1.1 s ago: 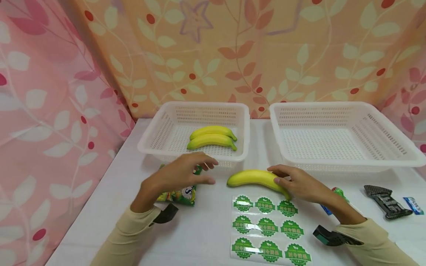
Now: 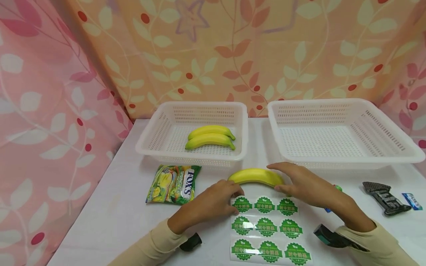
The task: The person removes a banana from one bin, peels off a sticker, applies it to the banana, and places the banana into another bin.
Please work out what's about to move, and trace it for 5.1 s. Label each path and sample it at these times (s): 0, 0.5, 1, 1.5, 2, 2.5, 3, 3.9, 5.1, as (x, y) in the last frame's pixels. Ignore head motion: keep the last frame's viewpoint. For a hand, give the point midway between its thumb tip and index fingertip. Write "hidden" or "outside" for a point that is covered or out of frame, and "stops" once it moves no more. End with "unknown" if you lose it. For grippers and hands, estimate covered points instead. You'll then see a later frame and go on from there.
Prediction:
round green sticker: (242, 204) (242, 204) (247, 203) (248, 195) (253, 187) (255, 185) (260, 177) stops
left hand: (241, 208) (245, 205) (245, 204) (241, 208) (248, 194) (249, 190) (257, 178) (256, 178) (257, 181)
right hand: (269, 180) (251, 207) (247, 211) (254, 197) (260, 194) (261, 184) (267, 177) (258, 178) (264, 184)

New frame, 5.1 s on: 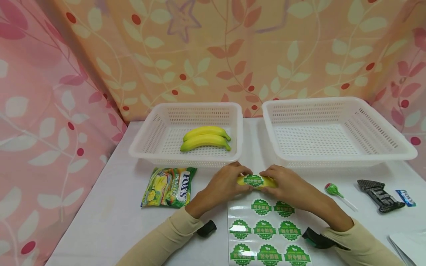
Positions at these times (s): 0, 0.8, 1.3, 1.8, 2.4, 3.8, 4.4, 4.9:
yellow banana: (256, 181) (326, 164) (335, 154) (330, 139) (317, 131) (300, 154) stops
round green sticker: (254, 180) (331, 161) (338, 152) (334, 138) (315, 128) (310, 151) stops
left hand: (253, 182) (271, 174) (284, 148) unknown
right hand: (260, 185) (339, 165) (345, 154) (341, 141) (325, 131) (308, 144) (295, 161) (295, 161)

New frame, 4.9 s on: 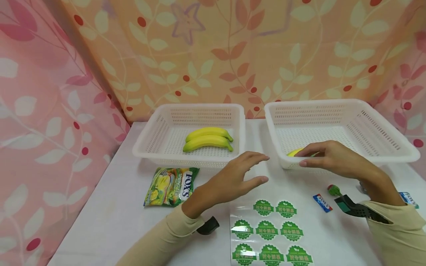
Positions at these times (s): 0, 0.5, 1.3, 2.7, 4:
left hand: (267, 169) (199, 141) (150, 141) stops
right hand: (297, 163) (298, 162) (295, 159) (213, 128) (211, 146)

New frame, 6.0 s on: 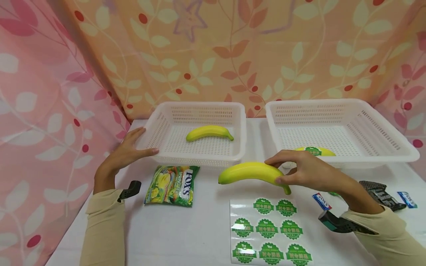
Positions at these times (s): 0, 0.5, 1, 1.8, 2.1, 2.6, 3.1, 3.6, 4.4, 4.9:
yellow banana: (255, 171) (256, 181) (258, 178) (259, 176) stops
round green sticker: (263, 206) (263, 206) (263, 206) (263, 206) (263, 206) (263, 206) (264, 201) (264, 197) (255, 185) (258, 184)
left hand: (149, 138) (149, 139) (197, 147) (253, 206) (253, 207) (254, 199) (257, 198) (254, 202) (251, 185) (252, 183)
right hand: (269, 174) (267, 183) (270, 178) (273, 178) (267, 192) (263, 209) (263, 210) (270, 201) (262, 197) (265, 186)

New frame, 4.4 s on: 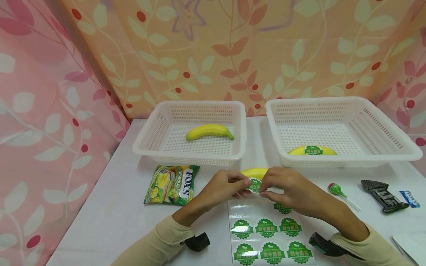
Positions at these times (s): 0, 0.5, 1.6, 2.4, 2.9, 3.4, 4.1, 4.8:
yellow banana: (258, 173) (258, 173) (260, 178) (260, 178) (260, 179) (273, 183) (323, 167) (326, 160)
round green sticker: (255, 185) (259, 184) (259, 177) (259, 177) (258, 179) (275, 182) (327, 166) (328, 158)
left hand: (251, 185) (252, 183) (260, 177) (258, 179) (257, 181) (263, 171) (275, 165) (284, 147)
right hand: (262, 198) (265, 186) (266, 177) (260, 179) (260, 181) (281, 187) (335, 170) (339, 162)

